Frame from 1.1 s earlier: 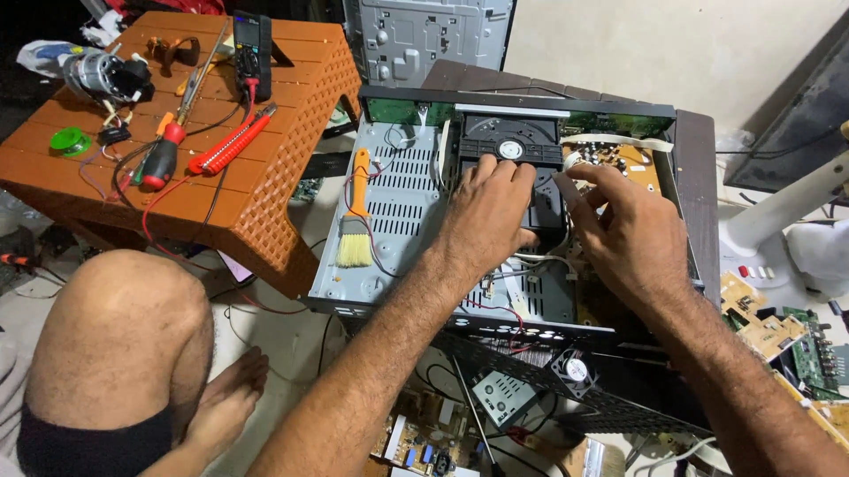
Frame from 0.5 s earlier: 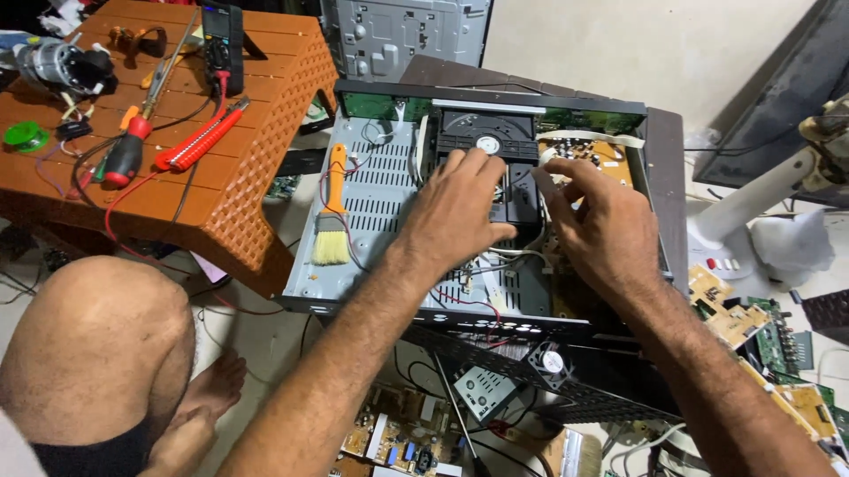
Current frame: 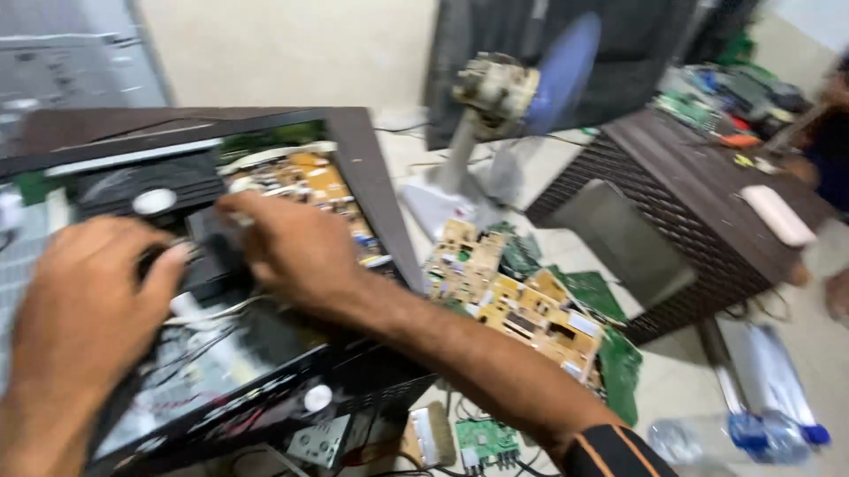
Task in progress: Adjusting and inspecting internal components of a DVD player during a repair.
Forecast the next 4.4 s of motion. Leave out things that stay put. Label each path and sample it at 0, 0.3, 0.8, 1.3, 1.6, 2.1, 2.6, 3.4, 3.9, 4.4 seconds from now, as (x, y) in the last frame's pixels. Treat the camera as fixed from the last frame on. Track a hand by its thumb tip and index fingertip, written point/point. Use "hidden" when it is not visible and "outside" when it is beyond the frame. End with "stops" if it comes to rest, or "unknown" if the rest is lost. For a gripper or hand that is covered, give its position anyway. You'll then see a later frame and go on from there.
small flat gray strip: hidden hidden hidden (266, 213) (248, 218) (259, 216) (264, 216) stops
left hand: (170, 256)/(155, 250) (163, 262)/(159, 256) (193, 252)/(192, 226) (217, 231)/(214, 228) (195, 230)/(203, 235) (216, 235)/(211, 228) (225, 229)/(214, 232) (226, 221)/(216, 219) (215, 220)/(216, 228) (209, 216)/(215, 229)
right hand: (253, 240)/(227, 205) (240, 231)/(232, 202) (283, 260)/(250, 209) (285, 226)/(270, 200) (274, 232)/(254, 204) (278, 230)/(265, 203) (287, 231)/(271, 202) (279, 230)/(271, 204) (278, 230)/(271, 201) (286, 227)/(272, 196)

